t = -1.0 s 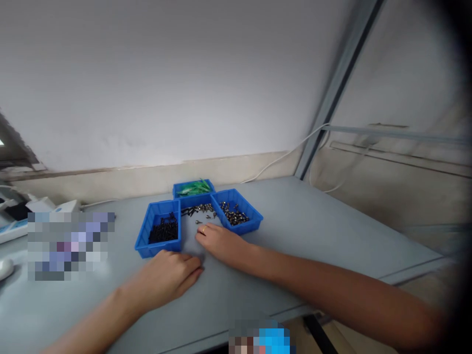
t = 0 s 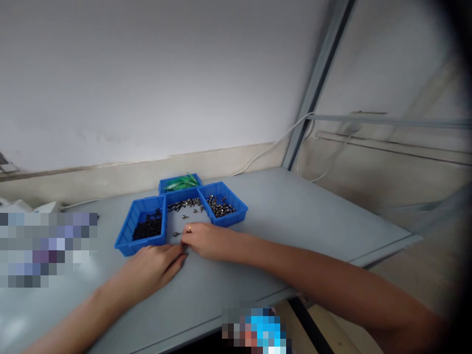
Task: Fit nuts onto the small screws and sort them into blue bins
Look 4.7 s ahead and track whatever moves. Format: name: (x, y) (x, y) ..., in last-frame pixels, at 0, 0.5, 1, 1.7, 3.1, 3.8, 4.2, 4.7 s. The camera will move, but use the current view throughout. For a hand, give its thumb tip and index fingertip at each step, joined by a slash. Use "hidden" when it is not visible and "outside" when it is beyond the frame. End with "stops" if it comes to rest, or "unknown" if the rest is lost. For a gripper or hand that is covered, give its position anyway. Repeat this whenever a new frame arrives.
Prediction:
left hand: (183, 256)/(181, 263) (181, 254)/(178, 256) (177, 249)/(177, 250) (176, 249)/(175, 252) (176, 249)/(175, 247) (176, 250)/(176, 249) stops

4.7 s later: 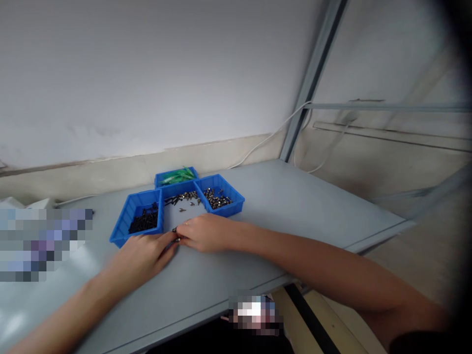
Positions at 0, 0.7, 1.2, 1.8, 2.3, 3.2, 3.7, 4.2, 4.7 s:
left hand: (175, 245)/(174, 245) (176, 245)/(174, 247) (176, 245)/(174, 246) (176, 246)/(174, 247) (176, 246)/(174, 247) (175, 244)/(174, 246) (174, 243)/(174, 242) (173, 243)/(175, 240) (174, 239)/(179, 236)

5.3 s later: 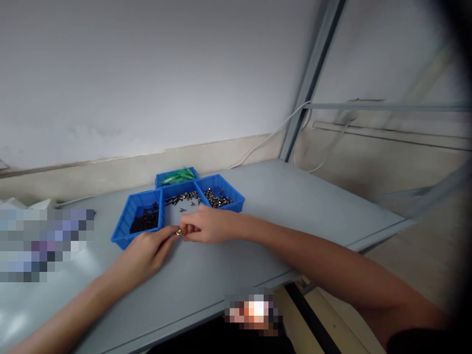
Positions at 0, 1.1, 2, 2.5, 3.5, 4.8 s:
small metal screw with nut: (178, 232) (183, 239) (183, 238) (179, 235) (209, 188) hidden
left hand: (176, 239)/(183, 237) (178, 245)/(180, 240) (179, 247)/(177, 251) (176, 243)/(176, 250) (174, 243)/(175, 233) (172, 243)/(167, 249)
right hand: (187, 239)/(186, 239) (188, 242)/(189, 242) (187, 241)/(191, 238) (185, 237)/(182, 237) (211, 188)/(210, 189) (176, 236)/(169, 227)

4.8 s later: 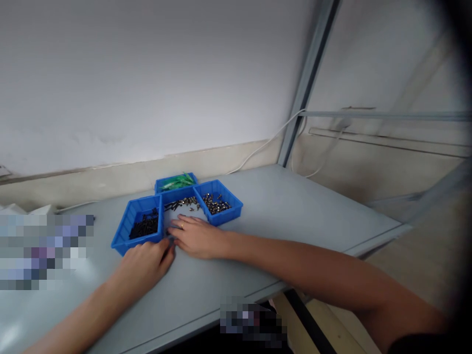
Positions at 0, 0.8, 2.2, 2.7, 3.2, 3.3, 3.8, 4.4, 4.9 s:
left hand: (171, 248)/(166, 255) (171, 248)/(167, 255) (174, 250)/(171, 259) (171, 252)/(172, 258) (176, 248)/(172, 249) (175, 247)/(171, 248) (173, 246)/(175, 243) (173, 246)/(176, 244) (172, 247)/(173, 248)
right hand: (175, 241)/(169, 232) (185, 244)/(181, 247) (178, 246)/(180, 248) (182, 248)/(178, 247) (179, 245)/(183, 247) (179, 245)/(184, 248) (183, 241)/(184, 252) (182, 244)/(183, 247) (175, 250)/(183, 250)

